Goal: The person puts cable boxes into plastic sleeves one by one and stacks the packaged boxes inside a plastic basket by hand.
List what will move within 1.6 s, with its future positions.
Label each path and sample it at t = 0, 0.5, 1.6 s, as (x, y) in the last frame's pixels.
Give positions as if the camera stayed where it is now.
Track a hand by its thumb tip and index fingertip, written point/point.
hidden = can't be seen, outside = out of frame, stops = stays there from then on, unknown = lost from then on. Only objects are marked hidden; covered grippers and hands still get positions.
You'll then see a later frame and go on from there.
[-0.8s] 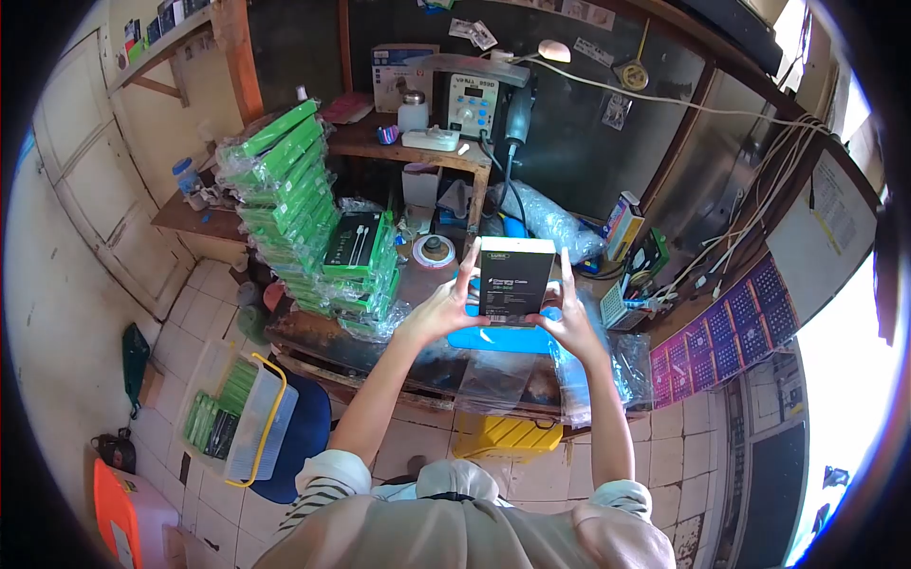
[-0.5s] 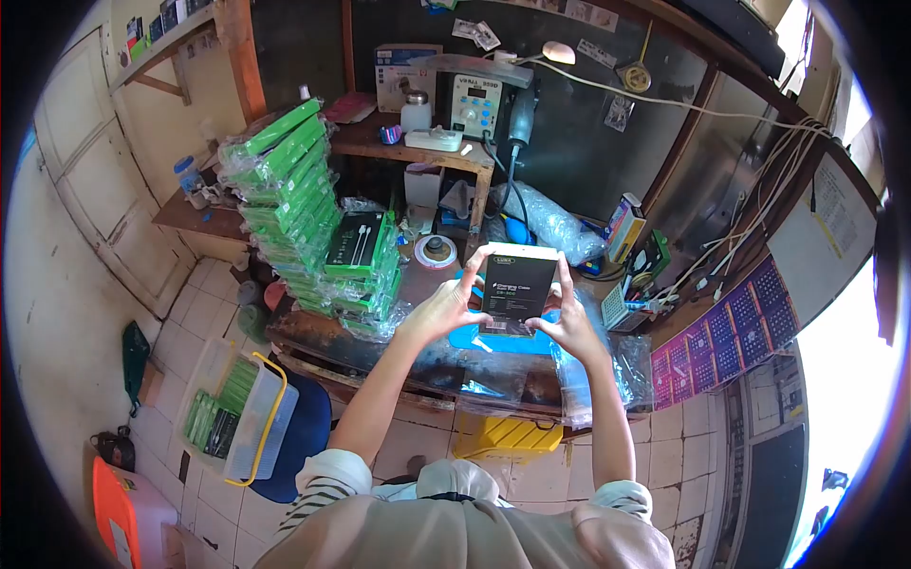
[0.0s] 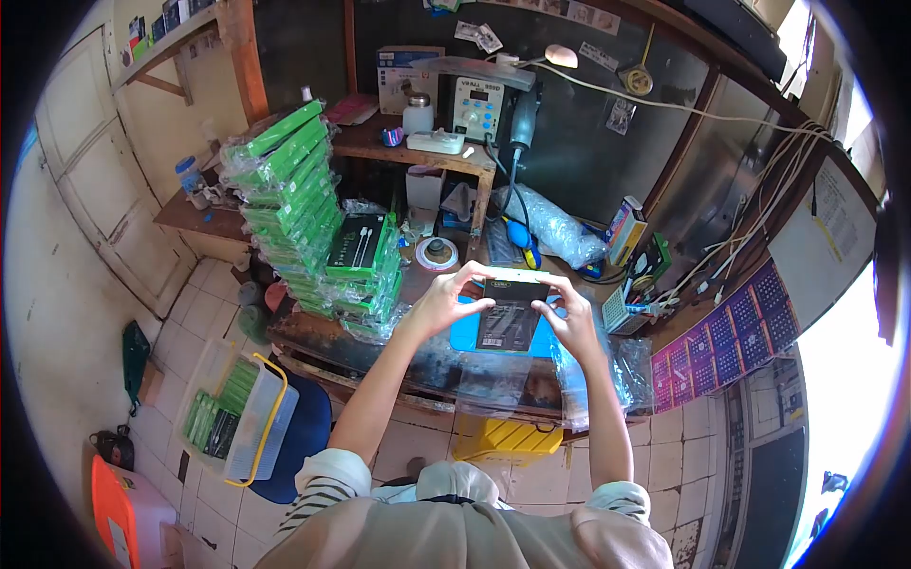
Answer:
black and green cable box: (511, 309) (509, 316) (496, 329)
left hand: (493, 307)/(490, 271) (491, 290)/(485, 284) (499, 284)/(487, 289)
right hand: (534, 307)/(542, 275) (535, 286)/(535, 284) (481, 324)/(513, 308)

